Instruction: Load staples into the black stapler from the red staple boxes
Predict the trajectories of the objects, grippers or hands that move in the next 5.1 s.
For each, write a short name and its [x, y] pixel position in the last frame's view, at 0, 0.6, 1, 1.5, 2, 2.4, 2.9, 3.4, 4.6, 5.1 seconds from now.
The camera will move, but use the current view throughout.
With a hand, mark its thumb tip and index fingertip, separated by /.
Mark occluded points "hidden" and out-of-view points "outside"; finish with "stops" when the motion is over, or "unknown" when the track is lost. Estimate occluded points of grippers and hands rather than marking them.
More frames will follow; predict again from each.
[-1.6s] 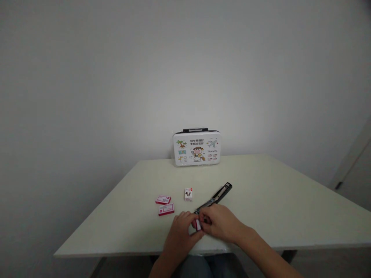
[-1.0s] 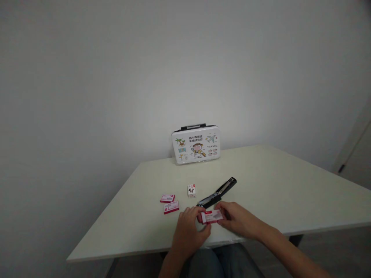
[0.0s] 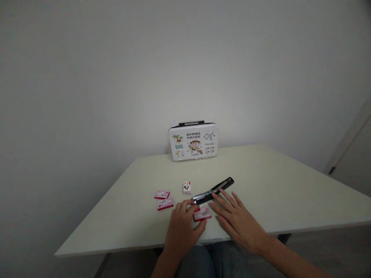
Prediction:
black stapler: [212, 192] [212, 192] [212, 192] [211, 190] [203, 191] [199, 195] [208, 192] [211, 192] stops
red staple box: [202, 214] [202, 215] [202, 214] [202, 213] [201, 213] [201, 212] [197, 217] [170, 215] [156, 217] [174, 207]
red staple box: [165, 204] [165, 204] [165, 204] [165, 204] [165, 204] [165, 204] [165, 204] [165, 204] [152, 210] [170, 203]
red staple box: [162, 195] [162, 195] [162, 195] [162, 195] [162, 195] [162, 195] [162, 195] [162, 195] [160, 197] [171, 193]
left hand: [203, 221]/[202, 209] [201, 220]/[201, 208] [201, 219]/[201, 203] [202, 220]/[202, 203] [201, 219]/[200, 203] [202, 219]/[200, 205] [200, 221]/[200, 205] [171, 218]/[173, 202] [161, 217]/[158, 196] [179, 207]/[174, 192]
right hand: [221, 219]/[210, 206] [253, 189]/[241, 185] [245, 188]/[240, 183] [215, 181]/[213, 177] [199, 194]/[199, 189] [198, 201]/[193, 191] [208, 195]/[205, 184] [212, 196]/[209, 184] stops

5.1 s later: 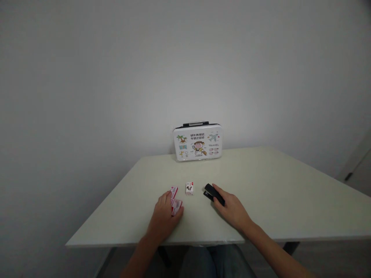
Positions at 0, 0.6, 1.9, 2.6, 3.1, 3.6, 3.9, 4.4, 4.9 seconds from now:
black stapler: [214, 195] [199, 196] [159, 201] stops
red staple box: [177, 207] [188, 197] [152, 208] stops
red staple box: [172, 202] hidden hidden [143, 209] stops
red staple box: [174, 192] [179, 188] [147, 193] stops
small white printed box: [190, 188] [187, 186] [153, 192] stops
left hand: [181, 207]/[176, 191] [189, 198]/[188, 189] [147, 201]/[148, 190] [197, 207]/[193, 193] unknown
right hand: [217, 199]/[213, 184] [201, 200]/[201, 187] [161, 207]/[166, 191] [227, 205]/[223, 191] [226, 206]/[223, 191] [225, 205]/[223, 191] [226, 206]/[223, 191] [226, 206]/[223, 191] [204, 196]/[210, 190]

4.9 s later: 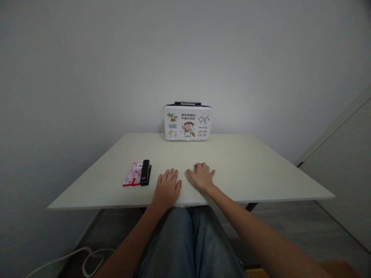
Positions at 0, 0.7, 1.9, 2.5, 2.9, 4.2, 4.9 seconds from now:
black stapler: [146, 172] [168, 164] [190, 167] stops
red staple box: [136, 178] [136, 178] [136, 178] [136, 178] [164, 186] [192, 183] [191, 182]
left hand: [180, 182]/[179, 172] [175, 190]/[178, 180] [181, 185]/[178, 171] [166, 185]/[165, 173] [160, 194]/[168, 184] [180, 187]/[181, 177] [180, 185]/[181, 177]
right hand: [188, 170]/[194, 166] [171, 168]/[164, 160] [206, 154]/[203, 153] [215, 168]/[214, 166] [199, 176]/[197, 178] [193, 178]/[192, 177] [198, 181]/[196, 176]

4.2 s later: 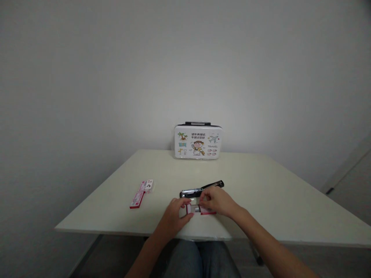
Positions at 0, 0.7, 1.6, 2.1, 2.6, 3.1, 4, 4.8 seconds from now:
black stapler: [201, 190] [201, 190] [203, 194] [204, 195] [205, 194] [200, 195] [218, 198] [199, 199]
red staple box: [203, 209] [202, 208] [201, 211] [201, 211] [201, 211] [201, 211] [188, 204] [196, 213]
red staple box: [137, 200] [137, 200] [137, 200] [137, 200] [137, 200] [137, 200] [137, 200] [145, 203]
left hand: [190, 215]/[191, 202] [190, 212]/[191, 202] [189, 204]/[188, 198] [189, 204]/[187, 198] [189, 204]/[188, 197] [189, 204]/[189, 198] [183, 215]/[196, 193] [150, 204]/[145, 194]
right hand: [204, 204]/[203, 202] [210, 208]/[207, 201] [194, 196]/[193, 195] [192, 198]/[190, 197] [197, 199]/[196, 200] [207, 190]/[207, 188] [216, 193]/[213, 192] [212, 192]/[209, 191]

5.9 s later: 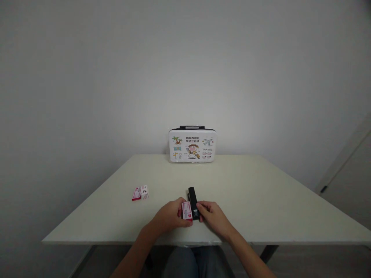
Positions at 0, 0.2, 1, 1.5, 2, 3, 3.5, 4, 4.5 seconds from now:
black stapler: [193, 203] [193, 203] [193, 203] [196, 201] [195, 202] [192, 201] [193, 202] [226, 193] [243, 189]
red staple box: [188, 221] [188, 221] [188, 221] [187, 220] [188, 219] [185, 218] [186, 218] [222, 205] [240, 199]
red staple box: [187, 211] [186, 211] [186, 211] [189, 217] [188, 216] [185, 215] [186, 216] [221, 203] [239, 198]
red staple box: [137, 193] [137, 193] [171, 206] [187, 206] [187, 206] [184, 205] [187, 206] [220, 195] [238, 190]
small white printed box: [144, 191] [144, 191] [144, 191] [144, 191] [151, 194] [181, 191] [183, 190] [215, 183] [220, 182]
left hand: [192, 226]/[189, 208] [160, 182]/[160, 181] [172, 216]/[171, 198] [164, 194]/[162, 192] [152, 201]/[154, 185] [181, 191]/[182, 192] [185, 195]/[184, 192] [218, 183]/[212, 185] [233, 177]/[222, 175]
right hand: [198, 203]/[195, 212] [200, 201]/[197, 205] [201, 200]/[198, 208] [191, 214]/[196, 203] [189, 221]/[194, 204] [185, 220]/[190, 203] [186, 220]/[190, 202] [223, 206]/[223, 198] [241, 200]/[241, 185]

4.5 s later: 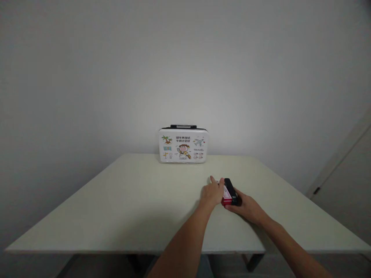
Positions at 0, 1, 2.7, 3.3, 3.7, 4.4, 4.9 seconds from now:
small white printed box: [207, 186] [216, 185] stops
left hand: [222, 180]/[212, 177] [168, 204]/[170, 191] stops
right hand: [229, 205]/[230, 188] [195, 206]/[197, 192] unknown

